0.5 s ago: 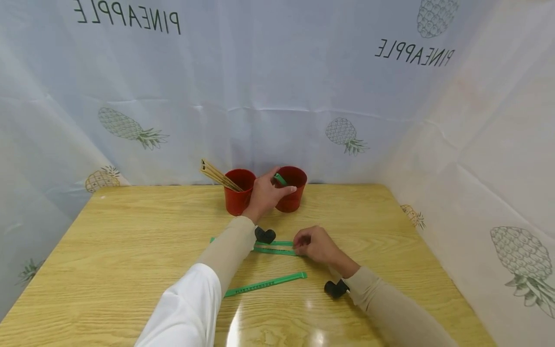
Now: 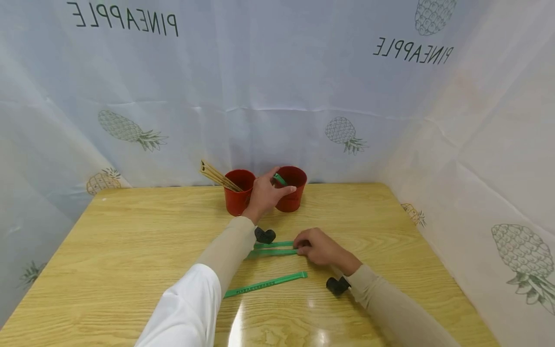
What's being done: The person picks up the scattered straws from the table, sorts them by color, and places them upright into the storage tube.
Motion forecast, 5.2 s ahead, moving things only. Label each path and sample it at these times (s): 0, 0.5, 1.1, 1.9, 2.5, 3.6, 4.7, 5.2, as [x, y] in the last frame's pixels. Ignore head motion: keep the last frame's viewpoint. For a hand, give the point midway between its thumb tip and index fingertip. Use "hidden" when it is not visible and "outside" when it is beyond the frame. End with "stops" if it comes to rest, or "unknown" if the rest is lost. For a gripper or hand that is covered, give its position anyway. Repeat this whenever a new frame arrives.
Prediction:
green wrapped straw: [266, 253] [289, 243] [328, 180] [282, 151] [281, 167] hidden hidden hidden
green wrapped straw: [260, 285] [260, 285] [260, 285] [260, 285] [260, 285] [260, 285] [262, 294] [283, 257]
right hand: [296, 252] [322, 247] [325, 207] [288, 171] [287, 180] [289, 262] [296, 287] [315, 268]

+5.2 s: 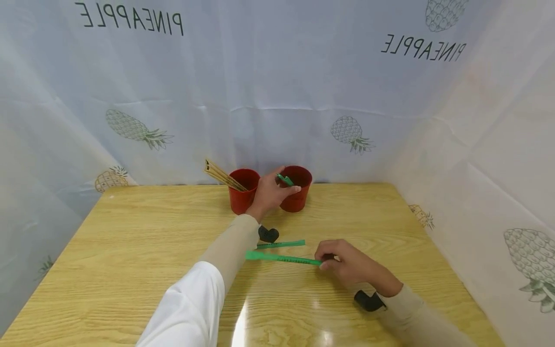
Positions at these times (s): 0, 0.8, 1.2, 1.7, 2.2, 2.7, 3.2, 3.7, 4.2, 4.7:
green wrapped straw: [286, 258] [322, 156] [306, 147] [282, 163] [286, 180] hidden hidden hidden hidden hidden
green wrapped straw: [262, 247] [262, 247] [262, 247] [262, 247] [262, 247] [262, 247] [262, 247] [266, 251] [294, 256] [320, 181]
right hand: [319, 269] [315, 188] [302, 176] [289, 181] [298, 177] [294, 224] [289, 245] [297, 253] [326, 260] [321, 219]

